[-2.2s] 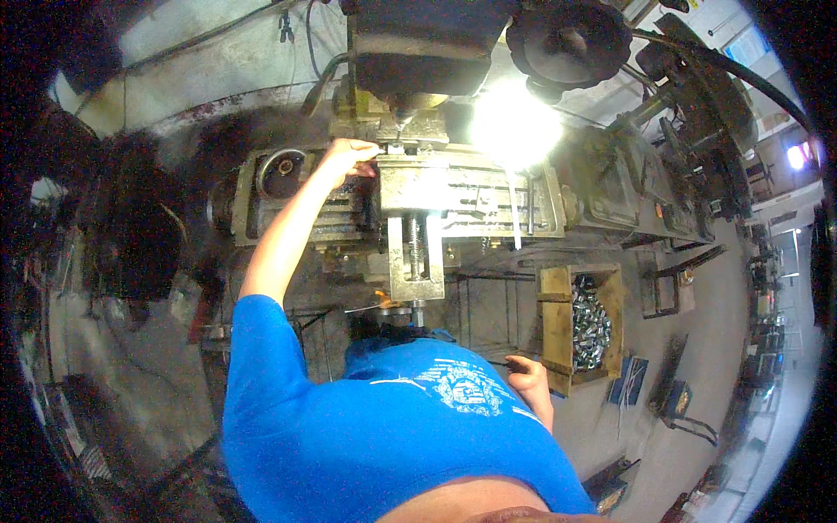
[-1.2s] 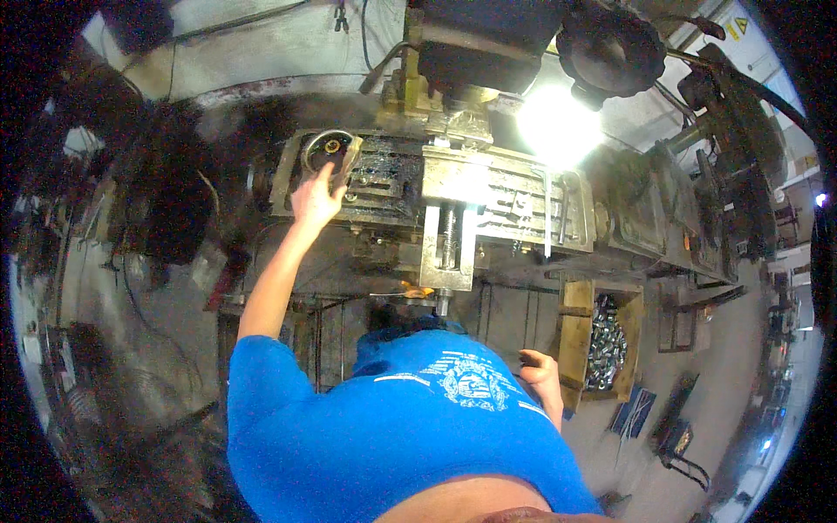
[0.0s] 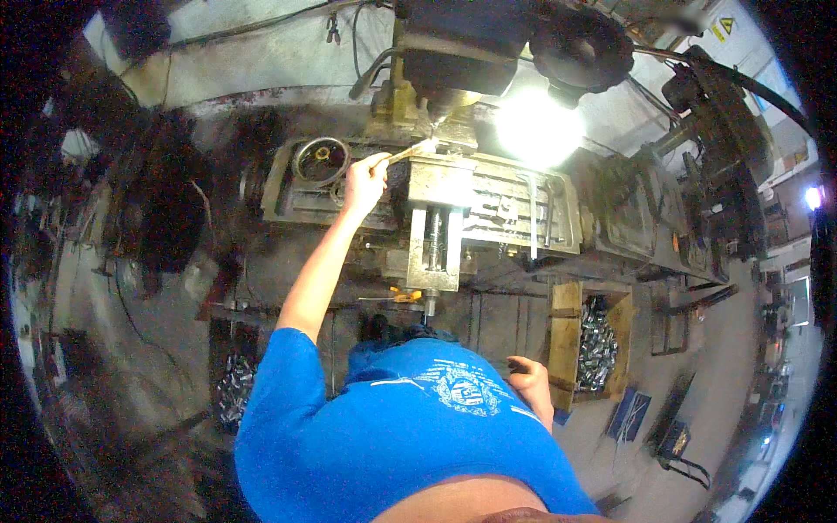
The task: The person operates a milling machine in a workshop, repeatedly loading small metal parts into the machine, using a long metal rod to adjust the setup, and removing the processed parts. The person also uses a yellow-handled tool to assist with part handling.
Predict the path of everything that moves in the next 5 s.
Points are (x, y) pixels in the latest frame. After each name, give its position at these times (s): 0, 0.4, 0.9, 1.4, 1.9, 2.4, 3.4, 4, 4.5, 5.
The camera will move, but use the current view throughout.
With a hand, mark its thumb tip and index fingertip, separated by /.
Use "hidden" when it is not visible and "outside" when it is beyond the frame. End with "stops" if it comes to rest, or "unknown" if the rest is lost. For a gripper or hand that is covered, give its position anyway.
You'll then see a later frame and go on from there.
wooden-handled brush: (403, 154) (337, 161) stops
long metal feed lever with black grip: (745, 81) (745, 81) (745, 81) (743, 74) (630, 207) (625, 213) (611, 211) (603, 207) (579, 191) (578, 193)
left hand: (384, 163)/(388, 156) (332, 181)/(330, 168) (392, 167)/(400, 149) (399, 167)/(411, 146) (402, 171)/(414, 147) (367, 195)/(377, 175) (339, 356)/(340, 348) (333, 367)/(334, 358) (316, 360)/(319, 351) (358, 204)/(361, 203)

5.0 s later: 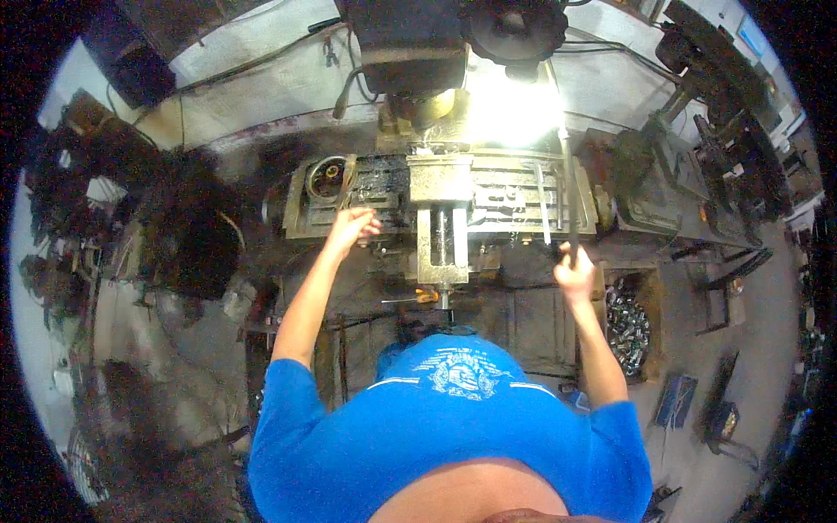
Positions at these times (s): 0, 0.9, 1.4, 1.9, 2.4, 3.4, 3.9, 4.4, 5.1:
small silver metal part: (422, 152) (421, 153) (415, 153) (390, 175) (470, 264) (537, 328) hidden hidden hidden
long metal feed lever with black grip: (568, 167) outside outside outside hidden hidden hidden hidden hidden
left hand: (368, 215)/(373, 213) (414, 151)/(416, 156) (412, 152)/(410, 154) (380, 176)/(381, 177) (453, 274)/(458, 273) (467, 342)/(469, 342) (380, 390)/(382, 386) (309, 475)/(307, 469) (263, 485)/(262, 483)
right hand: (562, 263)/(565, 246) (635, 354)/(623, 328) (607, 367)/(602, 348) (581, 341)/(575, 323) (471, 325)/(463, 288) (543, 356)/(532, 333) (585, 319)/(590, 296) (486, 369)/(486, 367) (458, 398)/(463, 398)

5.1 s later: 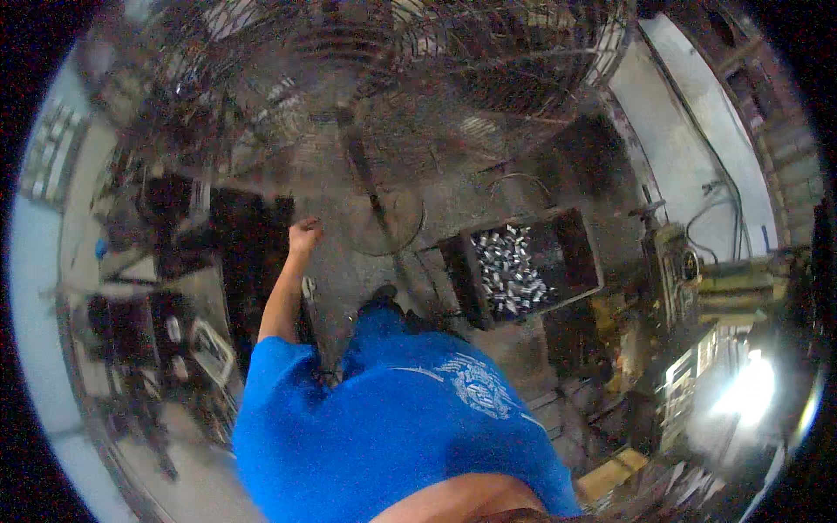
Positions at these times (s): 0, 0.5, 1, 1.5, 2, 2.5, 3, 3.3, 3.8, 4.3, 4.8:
left hand: (320, 225)/(320, 222) (316, 191)/(315, 183) (299, 191)/(299, 185) (311, 188)/(311, 182) (314, 191)/(313, 186) (316, 192)/(315, 187) (317, 196)/(316, 190) (326, 190)/(325, 184) (340, 203)/(343, 199) (450, 315)/(462, 312) (526, 258)/(530, 250)
right hand: (517, 405)/(514, 407) (466, 390)/(466, 387) (433, 427)/(436, 424) (409, 405)/(412, 403) (409, 410)/(411, 407) (407, 411)/(410, 408) (404, 412)/(406, 409) (413, 408)/(416, 405) (409, 415)/(411, 410) (402, 419)/(394, 419) (618, 486)/(648, 467)

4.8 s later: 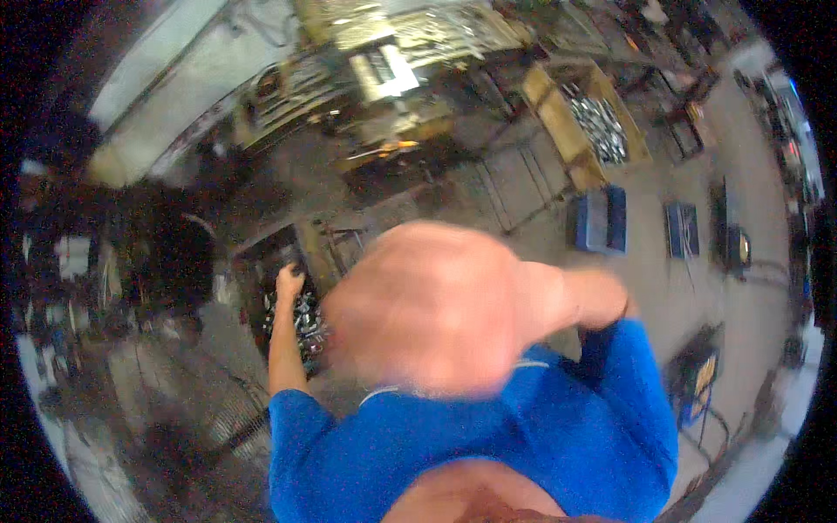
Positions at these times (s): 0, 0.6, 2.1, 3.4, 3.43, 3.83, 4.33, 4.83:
small silver metal part: hidden hidden (357, 42) (335, 31) (337, 30) (339, 28) stops
wooden-handled brush: (287, 72) (287, 72) (287, 72) (287, 72) (287, 72) (287, 72) (286, 80) (304, 56)
left hand: (302, 277)/(296, 269) (315, 280)/(312, 278) (353, 59)/(359, 58) (341, 36)/(343, 36) (341, 36)/(343, 37) (341, 33)/(342, 37) (293, 99)/(277, 89) (291, 75)/(293, 70)
right hand: (414, 364)/(366, 334) (458, 137)/(428, 111) (424, 76)/(411, 60) (488, 130)/(481, 117) (490, 132)/(483, 118) (495, 135)/(488, 121) (501, 137)/(493, 124) (504, 134)/(495, 122)

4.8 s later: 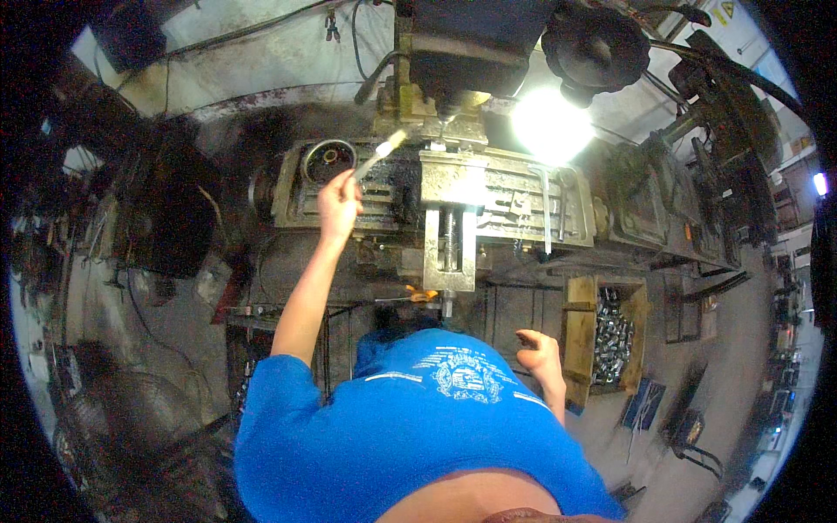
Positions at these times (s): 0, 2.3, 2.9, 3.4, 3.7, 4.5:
wooden-handled brush: (375, 158) (346, 165) stops
long metal feed lever with black grip: (749, 77) hidden (673, 223) (636, 217) (629, 210) (610, 195)
left hand: (352, 179)/(357, 170) (417, 179)/(427, 150) (415, 176)/(425, 147) (406, 169)/(415, 145) (353, 218)/(355, 204) (362, 366)/(364, 356)

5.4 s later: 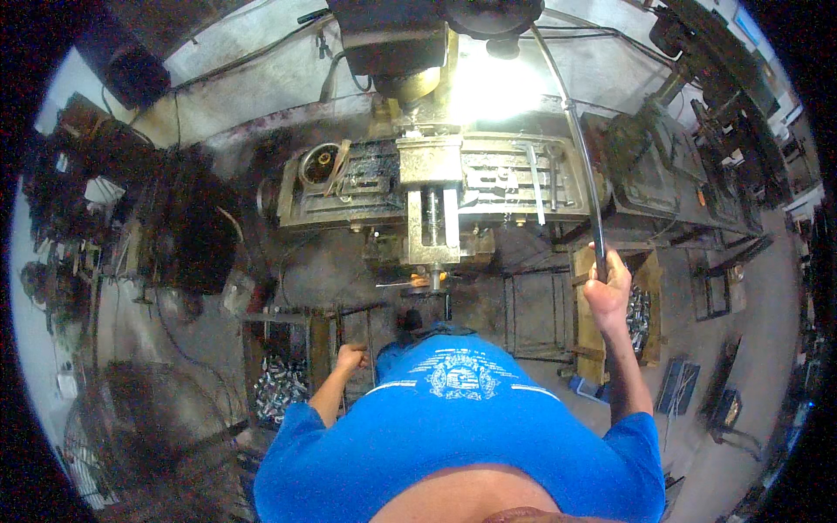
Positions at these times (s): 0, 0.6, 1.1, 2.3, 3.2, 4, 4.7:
small silver metal part: (412, 135) (412, 135) (412, 135) (402, 136) (368, 148) (481, 236) hidden
long metal feed lever with black grip: (579, 148) (570, 146) (543, 135) outside outside hidden hidden
left hand: (361, 357)/(363, 348) (365, 351)/(367, 344) (361, 344)/(362, 338) (404, 136)/(404, 140) (365, 147)/(365, 148) (464, 247)/(467, 248) (452, 286)/(454, 287)
right hand: (588, 280)/(589, 246) (575, 270)/(579, 237) (542, 227)/(547, 216) (615, 339)/(629, 316) (583, 348)/(587, 325) (475, 296)/(472, 260) (602, 319)/(606, 305)

